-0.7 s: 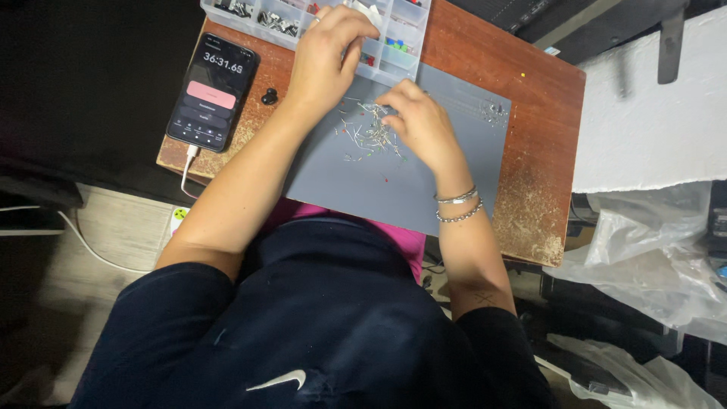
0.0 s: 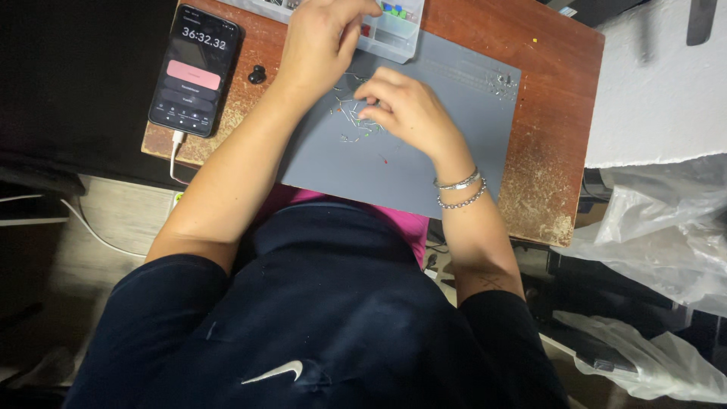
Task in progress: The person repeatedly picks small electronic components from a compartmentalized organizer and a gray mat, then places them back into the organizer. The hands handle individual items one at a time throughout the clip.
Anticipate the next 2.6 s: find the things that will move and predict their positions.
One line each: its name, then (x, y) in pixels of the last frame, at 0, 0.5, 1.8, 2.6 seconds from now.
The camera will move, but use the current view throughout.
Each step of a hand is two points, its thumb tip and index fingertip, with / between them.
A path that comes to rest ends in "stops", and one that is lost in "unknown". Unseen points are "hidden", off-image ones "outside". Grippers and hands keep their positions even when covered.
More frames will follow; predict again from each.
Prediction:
left hand: (350, 23)/(376, 14) (352, 28)/(379, 19) (400, 55)/(402, 50) (389, 37)/(391, 34)
right hand: (362, 113)/(363, 102) (365, 111)/(366, 111) (413, 48)/(417, 45) (401, 54)/(399, 64)

